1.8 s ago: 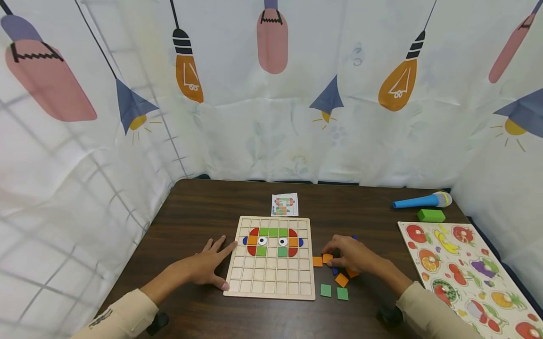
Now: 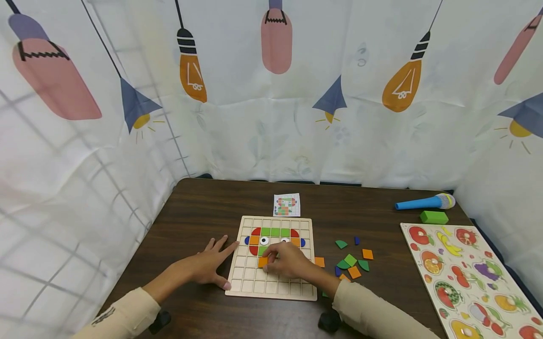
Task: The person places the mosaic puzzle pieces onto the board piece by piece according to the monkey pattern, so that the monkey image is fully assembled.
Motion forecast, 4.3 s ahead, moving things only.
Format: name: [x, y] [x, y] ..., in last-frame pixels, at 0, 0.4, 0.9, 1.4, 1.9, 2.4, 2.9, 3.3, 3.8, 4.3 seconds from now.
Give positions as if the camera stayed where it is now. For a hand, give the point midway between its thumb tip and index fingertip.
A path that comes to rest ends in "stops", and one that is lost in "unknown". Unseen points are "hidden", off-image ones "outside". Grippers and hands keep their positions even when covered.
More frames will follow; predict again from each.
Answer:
orange square tile: [320, 262] [320, 262] [320, 262] [320, 262] [320, 262] [320, 262] [321, 262] [323, 257] [313, 259] [299, 261]
right hand: [255, 267] [254, 268] [256, 267] [275, 263] [306, 263] [309, 265] [311, 268] [309, 262] [299, 266] [287, 266]

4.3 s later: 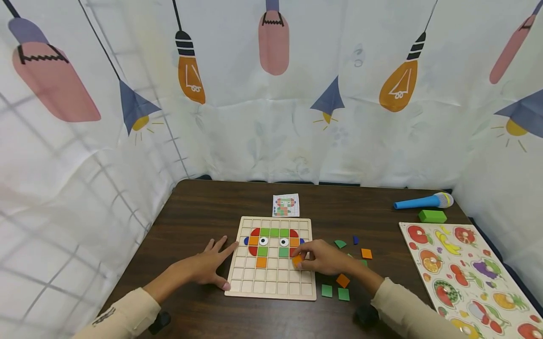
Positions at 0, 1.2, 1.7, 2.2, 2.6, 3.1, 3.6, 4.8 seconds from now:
orange square tile: [298, 261] [272, 262] stops
right hand: [286, 266] [263, 268] [263, 268] [264, 267] [278, 261] [320, 256] [356, 254] [353, 253]

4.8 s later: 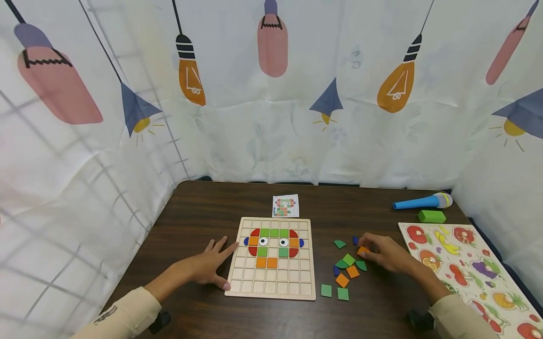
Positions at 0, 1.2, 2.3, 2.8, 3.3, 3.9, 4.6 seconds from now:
orange square tile: [362, 251] [287, 268] [271, 273] stops
right hand: [352, 253] [279, 271] [264, 280] [292, 269] [336, 272] [344, 275] [340, 273]

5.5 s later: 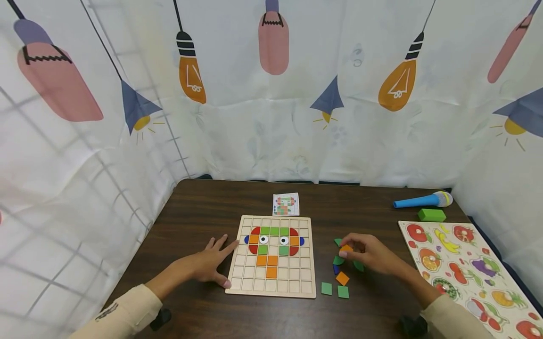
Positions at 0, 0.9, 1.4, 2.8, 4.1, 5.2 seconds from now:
orange square tile: [346, 250] [276, 283] [271, 284] stops
green square tile: [343, 292] [343, 292] [343, 292] [343, 292] [343, 292] [310, 269]
right hand: [333, 254] [266, 290] [261, 292] [322, 284] [332, 298] [297, 276]

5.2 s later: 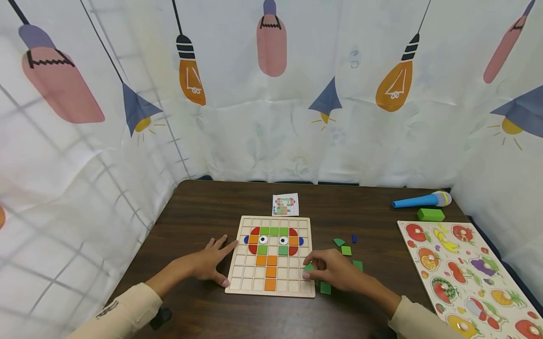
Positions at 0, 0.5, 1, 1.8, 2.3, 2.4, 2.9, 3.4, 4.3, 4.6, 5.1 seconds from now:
green square tile: [309, 268] [271, 270] [262, 272] stops
green square tile: [326, 288] [326, 288] [326, 288] [326, 288] [326, 288] [326, 288] [325, 287] [325, 287] [301, 272] [276, 274] [259, 281]
right hand: [295, 276] [262, 275] [254, 277] [254, 273] [290, 269] [299, 273] [316, 292] [314, 294] [290, 279] [267, 279] [250, 287]

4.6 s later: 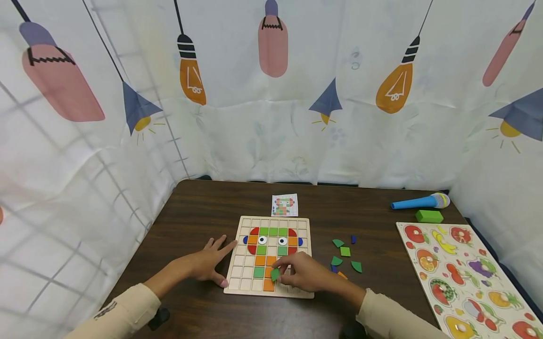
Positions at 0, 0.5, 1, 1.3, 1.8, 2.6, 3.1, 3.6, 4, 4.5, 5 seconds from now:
green square tile: [276, 274] [258, 282] stops
green quarter-circle tile: [338, 243] [338, 243] [338, 243] [338, 243] [338, 243] [338, 243] [338, 243] [336, 243] [337, 243] [330, 242] [295, 260]
right hand: [266, 279] [250, 287] [248, 289] [248, 290] [249, 287] [293, 262] [330, 249] [330, 245] [329, 246] [319, 245] [282, 266]

